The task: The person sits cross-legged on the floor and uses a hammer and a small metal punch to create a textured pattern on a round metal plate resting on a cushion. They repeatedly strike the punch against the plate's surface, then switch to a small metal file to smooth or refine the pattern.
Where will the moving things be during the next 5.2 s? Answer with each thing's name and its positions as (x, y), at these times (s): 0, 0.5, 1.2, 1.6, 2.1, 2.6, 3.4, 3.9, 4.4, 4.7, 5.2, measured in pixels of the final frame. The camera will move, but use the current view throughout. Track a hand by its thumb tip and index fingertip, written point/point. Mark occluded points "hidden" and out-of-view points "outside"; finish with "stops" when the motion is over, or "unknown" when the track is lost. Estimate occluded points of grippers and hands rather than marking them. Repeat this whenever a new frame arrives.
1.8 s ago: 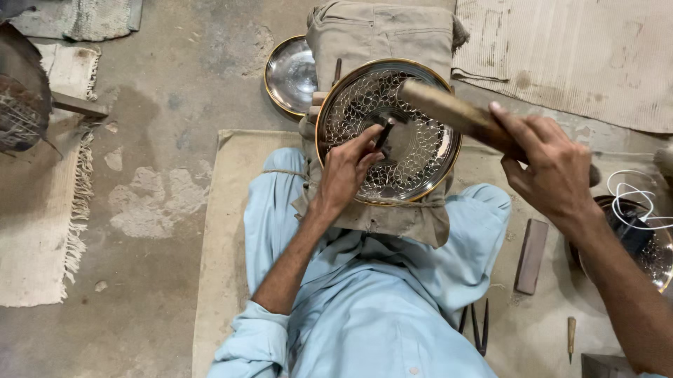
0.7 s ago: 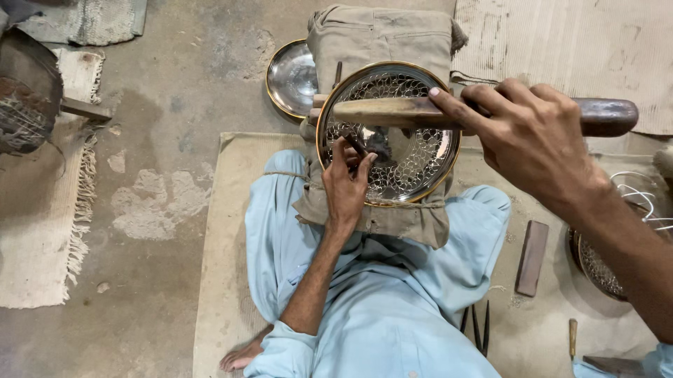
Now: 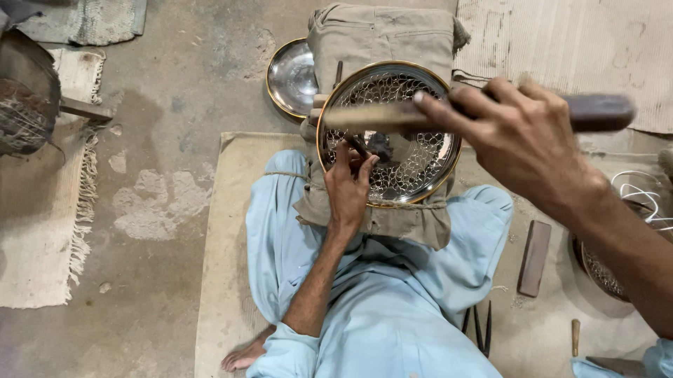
long wooden mallet stick: (478, 114) (482, 120) (458, 119) (472, 119) (474, 114) (488, 134) (497, 125) (491, 135) (505, 129) (483, 143) (476, 136)
small dark metal punch: (357, 148) (358, 153) (359, 156) (361, 157) (366, 149) (368, 152) (363, 152) (380, 156) (393, 157) (394, 157) (380, 154)
left hand: (370, 158)/(362, 147) (374, 157)/(356, 139) (379, 160)/(364, 148) (378, 162)/(358, 140) (381, 159)/(368, 148) (371, 157)/(366, 144) (370, 170)/(359, 135) (387, 177)/(390, 144) (384, 176)/(395, 145) (382, 176)/(396, 144) (381, 174)/(380, 144)
right hand: (467, 122)/(424, 101) (458, 132)/(418, 113) (457, 122)/(407, 102) (458, 127)/(414, 109) (474, 119)/(433, 95) (495, 147)/(477, 110) (471, 155)/(491, 139) (444, 202)/(454, 183) (499, 170)/(520, 126) (501, 183)/(499, 127) (494, 170)/(481, 121)

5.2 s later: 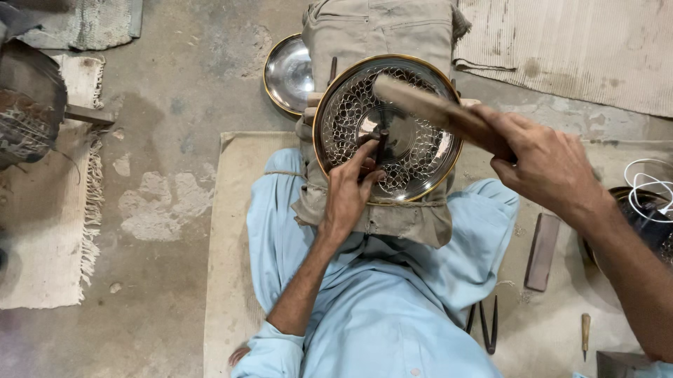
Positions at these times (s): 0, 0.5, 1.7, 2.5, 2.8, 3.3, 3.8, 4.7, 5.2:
long wooden mallet stick: (478, 128) (488, 133) (480, 171) (478, 220) (490, 185) (497, 149) (492, 158) (476, 194) (467, 233)
small dark metal punch: (379, 150) (369, 156) (403, 157) (417, 177) (377, 151) (374, 156) (388, 153) (407, 170) (416, 193)
left hand: (380, 171)/(378, 140) (377, 173)/(362, 144) (391, 180)/(403, 147) (390, 184)/(422, 166) (384, 178)/(373, 141) (381, 176)/(372, 143) (384, 180)/(386, 146) (386, 189)/(406, 159) (386, 199)/(417, 185)
right hand: (498, 164)/(483, 113) (495, 134)/(450, 113) (502, 204)/(491, 155) (488, 251)/(495, 210) (493, 221)/(504, 176) (500, 171)/(468, 133) (499, 185)/(481, 139) (487, 236)/(490, 183) (470, 262)/(483, 222)

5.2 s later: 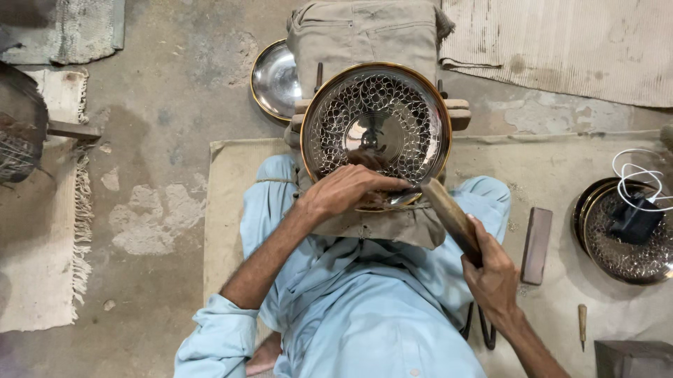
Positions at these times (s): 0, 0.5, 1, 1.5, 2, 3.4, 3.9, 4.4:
long wooden mallet stick: (460, 229) (474, 195) (484, 175) (475, 147) (462, 139) (465, 213) (462, 190) (468, 189)
small dark metal punch: (406, 192) (387, 162) (383, 158) (367, 154) (368, 156) (393, 167) (390, 167) (384, 165)
left hand: (377, 199)/(407, 184) (377, 184)/(389, 150) (373, 181)/(382, 149) (368, 179)/(364, 143) (368, 181)/(365, 147) (376, 189)/(392, 155) (371, 188)/(388, 156) (369, 186)/(382, 153)
right hand: (464, 258)/(474, 218) (489, 230)/(488, 187) (495, 200)/(483, 154) (488, 173)/(469, 125) (475, 171)/(460, 122) (480, 249)/(480, 203) (474, 229)/(475, 178) (477, 217)/(468, 169)

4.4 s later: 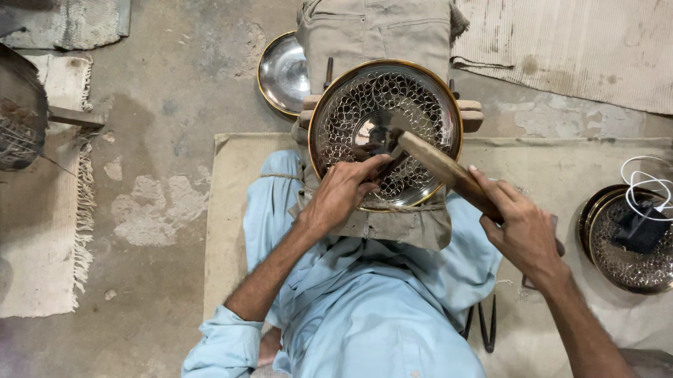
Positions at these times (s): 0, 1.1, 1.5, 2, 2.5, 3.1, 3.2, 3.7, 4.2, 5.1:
long wooden mallet stick: (475, 192) (483, 163) (476, 209) (474, 210) (470, 209) (455, 238) (482, 243) (454, 251) (472, 230) (488, 176)
small dark metal punch: (391, 166) (388, 165) (394, 169) (393, 175) (393, 175) (392, 189) (393, 190) (391, 195) (372, 158) (393, 166)
left hand: (375, 187)/(390, 154) (375, 187)/(388, 154) (375, 190)/(393, 161) (371, 192)/(399, 168) (372, 192)/(399, 166) (376, 197)/(406, 180) (375, 199)/(405, 183) (371, 200)/(400, 189) (372, 177)/(382, 148) (381, 185)/(394, 154)
right hand: (483, 221)/(476, 172) (488, 202)/(494, 148) (487, 241)/(484, 194) (479, 240)/(492, 196) (473, 245)/(486, 198) (454, 271)/(473, 232) (459, 267)/(498, 236) (444, 279)/(467, 242) (459, 265)/(480, 220) (502, 208)/(500, 159)

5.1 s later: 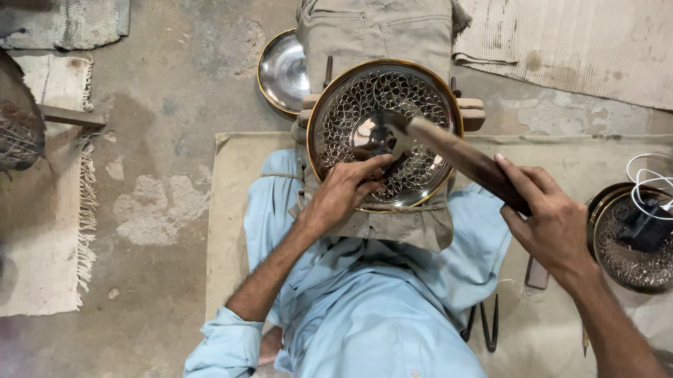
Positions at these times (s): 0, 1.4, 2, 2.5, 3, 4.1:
long wooden mallet stick: (489, 175) (489, 142) (489, 146) (496, 149) (494, 148) (498, 158)
small dark metal punch: (393, 166) (363, 161) (375, 157) (376, 155) (376, 156) (399, 173)
left hand: (381, 185)/(394, 154) (373, 180)/(359, 147) (378, 181)/(372, 146) (378, 181)/(371, 148) (380, 183)/(372, 148) (385, 191)/(400, 162)
right hand: (504, 208)/(502, 158) (488, 154)/(452, 126) (492, 178)/(472, 129) (496, 173)/(464, 133) (495, 173)/(465, 133) (493, 208)/(513, 155)

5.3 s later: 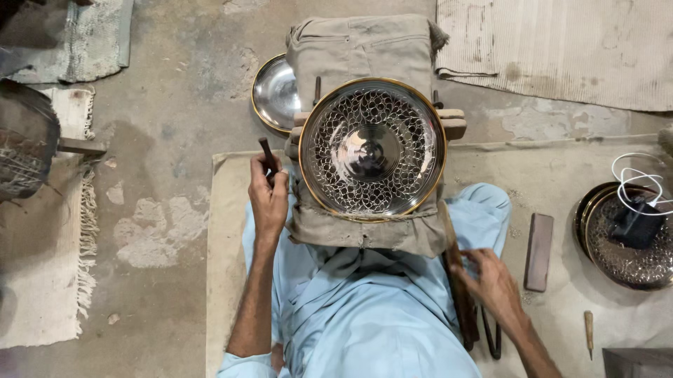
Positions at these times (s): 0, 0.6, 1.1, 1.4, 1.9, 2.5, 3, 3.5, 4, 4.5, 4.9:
long wooden mallet stick: (459, 275) (462, 281) (462, 281) (462, 281) (462, 281) (486, 261) (496, 162) (479, 135) (452, 117) (471, 130) (462, 118)
small dark metal punch: (268, 158) (350, 149) (403, 139) (309, 158) (264, 165) (349, 165) (364, 166) (363, 162) (354, 162) stops
patterned metal plate with gold rim: (372, 149) (446, 117) (532, 112) (395, 133) (371, 138) stops
left hand: (283, 166)/(277, 158) (362, 149)/(361, 140) (414, 131)/(417, 121) (323, 153)/(316, 140) (276, 168)/(272, 157) (361, 183)/(342, 151) (370, 189)/(362, 157) (366, 184)/(358, 153) (365, 185)/(349, 156) stops
right hand: (453, 270)/(465, 254) (515, 155)/(510, 148) (603, 153)/(593, 152) (461, 164)/(457, 158) (469, 197)/(467, 188) (483, 255)/(486, 236) (496, 199)/(508, 156) (479, 158)/(450, 118) (463, 145)/(428, 104) (474, 143)/(434, 119) (463, 129)/(422, 107)

